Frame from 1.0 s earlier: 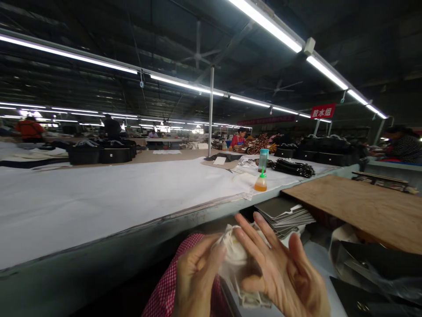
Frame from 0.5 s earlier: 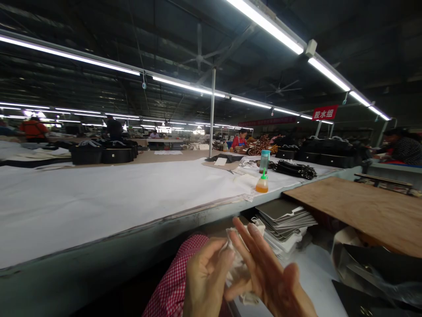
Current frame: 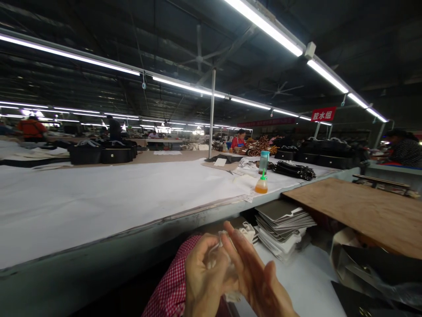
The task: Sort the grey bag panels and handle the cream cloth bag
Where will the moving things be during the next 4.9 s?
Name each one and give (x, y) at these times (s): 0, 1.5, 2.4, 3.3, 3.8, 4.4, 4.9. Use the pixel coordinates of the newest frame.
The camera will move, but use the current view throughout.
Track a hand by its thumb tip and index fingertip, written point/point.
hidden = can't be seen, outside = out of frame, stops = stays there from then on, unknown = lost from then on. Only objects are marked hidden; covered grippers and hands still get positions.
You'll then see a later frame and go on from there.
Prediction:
cream cloth: (228, 260) (234, 269) (231, 260) (230, 260) (230, 271) (231, 265) (229, 272)
left hand: (227, 244)/(227, 249) (232, 248)/(232, 247) (221, 247)/(224, 252) (219, 250)/(223, 255) (225, 246)/(227, 258) (221, 244)/(220, 254) (222, 250)/(223, 259)
right hand: (271, 255)/(234, 230) (262, 259)/(233, 249) (237, 284)/(230, 248) (236, 282)/(223, 247) (245, 262)/(220, 250) (232, 281)/(229, 242) (247, 260)/(218, 251)

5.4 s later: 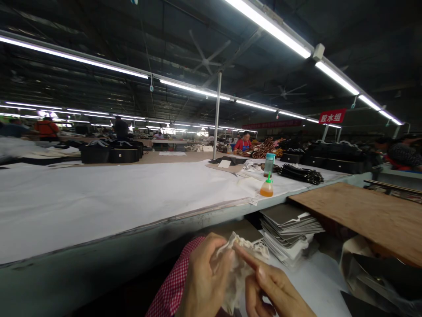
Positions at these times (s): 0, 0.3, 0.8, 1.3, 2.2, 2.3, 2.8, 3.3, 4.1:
cream cloth: (237, 271) (238, 270) (241, 281) (238, 278) (242, 284) (246, 285) (295, 261) (253, 238) (247, 253)
left hand: (229, 247)/(232, 255) (225, 251)/(232, 264) (223, 252)/(230, 264) (222, 247)/(227, 257) (229, 248)/(232, 247) (223, 245)/(230, 247) (194, 219)/(204, 241) (198, 223)/(197, 244) (241, 247)/(222, 225)
right hand: (252, 262)/(226, 247) (250, 273)/(232, 254) (261, 252)/(227, 259) (264, 239)/(233, 253) (256, 270)/(249, 242) (256, 269)/(248, 255) (304, 232)/(303, 230) (262, 225)/(262, 225) (259, 234)/(258, 216)

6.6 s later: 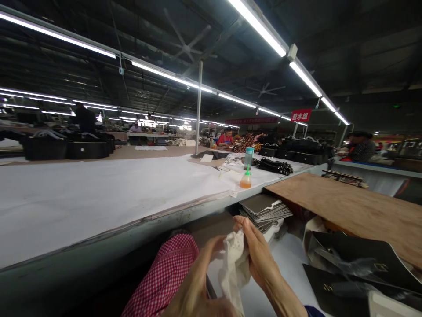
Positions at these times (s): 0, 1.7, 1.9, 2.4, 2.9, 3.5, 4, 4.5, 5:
cream cloth: (234, 266) (228, 286) (220, 275) (211, 265) (189, 262) (217, 270) (213, 274) (205, 273) (209, 275)
right hand: (244, 219)/(235, 221) (240, 265)/(252, 303) (234, 263)/(240, 293) (221, 257)/(223, 268) (244, 248)/(254, 265) (233, 253)/(240, 282) (230, 255)/(231, 287) (231, 258)/(229, 276) (237, 255)/(239, 276)

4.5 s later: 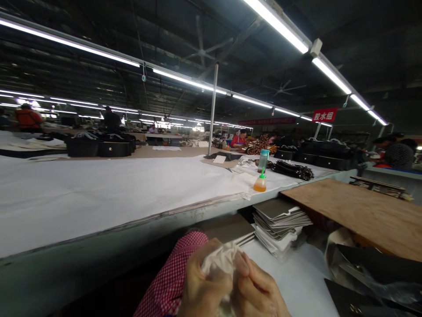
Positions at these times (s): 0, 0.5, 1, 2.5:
cream cloth: (222, 268) (227, 269) (228, 268) (226, 275)
left hand: (233, 279)/(234, 272) (226, 260)/(235, 267) (228, 264)/(236, 275) (224, 243)/(222, 245)
right hand: (248, 257)/(245, 274) (254, 255)/(255, 276) (239, 259)/(242, 281) (264, 240)/(261, 253)

